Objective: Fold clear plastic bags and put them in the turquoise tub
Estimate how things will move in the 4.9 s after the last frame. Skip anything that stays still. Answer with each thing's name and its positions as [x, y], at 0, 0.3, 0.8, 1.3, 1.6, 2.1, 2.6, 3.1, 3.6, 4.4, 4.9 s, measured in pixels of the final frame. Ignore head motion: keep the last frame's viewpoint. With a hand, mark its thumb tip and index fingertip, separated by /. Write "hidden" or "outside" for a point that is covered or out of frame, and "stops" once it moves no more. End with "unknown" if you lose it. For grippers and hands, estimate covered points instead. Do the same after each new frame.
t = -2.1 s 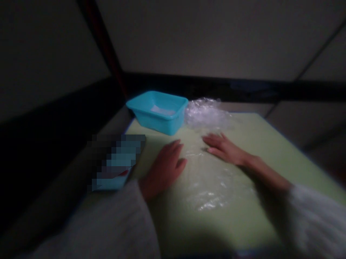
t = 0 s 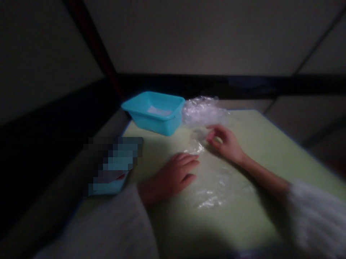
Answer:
clear plastic bag: [208, 171] [207, 174] [207, 177] [203, 177] [202, 177] [205, 171] stops
left hand: [195, 177]/[202, 166] [186, 164]/[190, 145] [191, 170]/[194, 158] [193, 178]/[188, 156] [188, 175]/[179, 154] [191, 172]/[190, 156] [187, 165]/[187, 153] [180, 155]/[187, 146] [176, 151]/[184, 144] [179, 149]/[182, 145] [182, 157]/[185, 149]
right hand: [208, 139]/[207, 131] [214, 145]/[209, 141] [212, 160]/[201, 152] [202, 186]/[197, 153] [202, 186]/[197, 153] [216, 175]/[211, 146] unknown

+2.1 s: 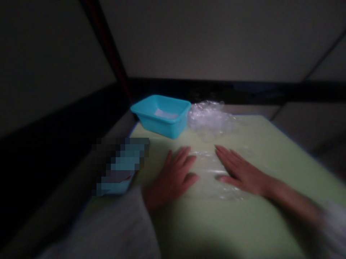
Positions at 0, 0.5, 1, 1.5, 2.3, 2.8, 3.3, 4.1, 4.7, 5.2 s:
left hand: [195, 176]/[195, 159] [191, 169]/[191, 156] [185, 158]/[192, 150] [180, 154]/[188, 147] [184, 152]/[187, 148] [186, 160]/[190, 152] [183, 158]/[190, 156] [191, 164]/[192, 152] [188, 162]/[187, 153] [198, 174]/[199, 159]

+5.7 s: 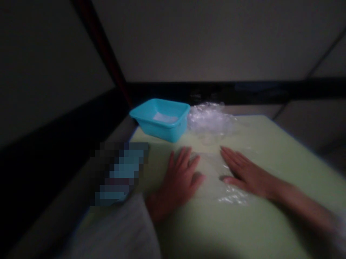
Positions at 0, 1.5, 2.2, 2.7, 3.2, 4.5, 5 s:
clear plastic bag: [212, 178] [211, 178] [212, 178] [212, 178] [213, 178] [219, 184] [229, 197]
left hand: [202, 176]/[200, 158] [189, 165]/[184, 159] [191, 169]/[192, 156] [189, 173]/[188, 155] [201, 178]/[204, 157] [208, 207]/[212, 190] outside
right hand: [225, 182]/[221, 151] [225, 182]/[221, 152] [227, 181]/[224, 150] [229, 180]/[224, 151] [224, 187]/[217, 153] [229, 168]/[221, 151] [225, 197]/[210, 159]

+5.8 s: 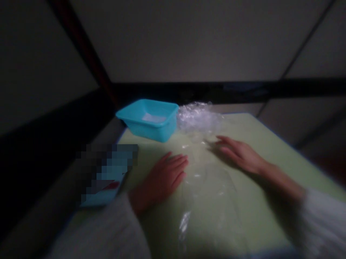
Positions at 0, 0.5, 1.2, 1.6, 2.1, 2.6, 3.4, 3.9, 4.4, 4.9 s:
clear plastic bag: [208, 186] [207, 184] [206, 183] [207, 182] [205, 182] [206, 179] [206, 179] [204, 175] [207, 165] [208, 161]
left hand: [184, 174]/[191, 165] [186, 174]/[191, 166] [188, 164]/[199, 168] [189, 163]/[202, 168] [177, 152]/[198, 159] [174, 149]/[193, 153] [182, 168]/[198, 173] unknown
right hand: [222, 149]/[215, 139] [218, 153]/[211, 145] [217, 159]/[202, 148] [216, 159]/[203, 146] [215, 204]/[212, 200] [235, 255]/[234, 248] [233, 243]/[235, 248] [228, 197]/[229, 197] [232, 172]/[231, 173] [232, 187]/[215, 167]

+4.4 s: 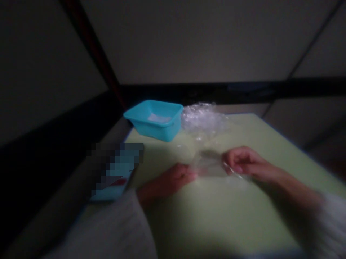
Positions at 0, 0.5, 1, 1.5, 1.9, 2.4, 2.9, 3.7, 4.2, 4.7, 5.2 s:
clear plastic bag: [211, 165] [212, 161] [209, 157] [207, 164] [205, 162] stops
left hand: [198, 177]/[205, 177] [195, 168]/[205, 169] [194, 164]/[203, 169] unknown
right hand: [236, 172]/[235, 173] [236, 187]/[219, 167] [226, 165]/[220, 174] [221, 162]/[221, 167] [224, 164]/[221, 149] [224, 164]/[225, 149] [219, 173]/[212, 154] [225, 170]/[219, 151] [226, 167]/[222, 154] [225, 172]/[218, 158] [228, 172]/[219, 157]

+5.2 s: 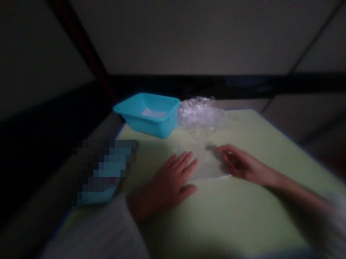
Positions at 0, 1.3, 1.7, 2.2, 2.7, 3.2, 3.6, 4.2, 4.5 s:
right hand: [226, 170]/[218, 155] [223, 209]/[206, 168] [223, 209]/[205, 170] [225, 198]/[213, 159] [222, 172]/[213, 149] [220, 167]/[212, 149] [219, 165]/[214, 145] [221, 163]/[216, 151] [221, 163]/[216, 151]

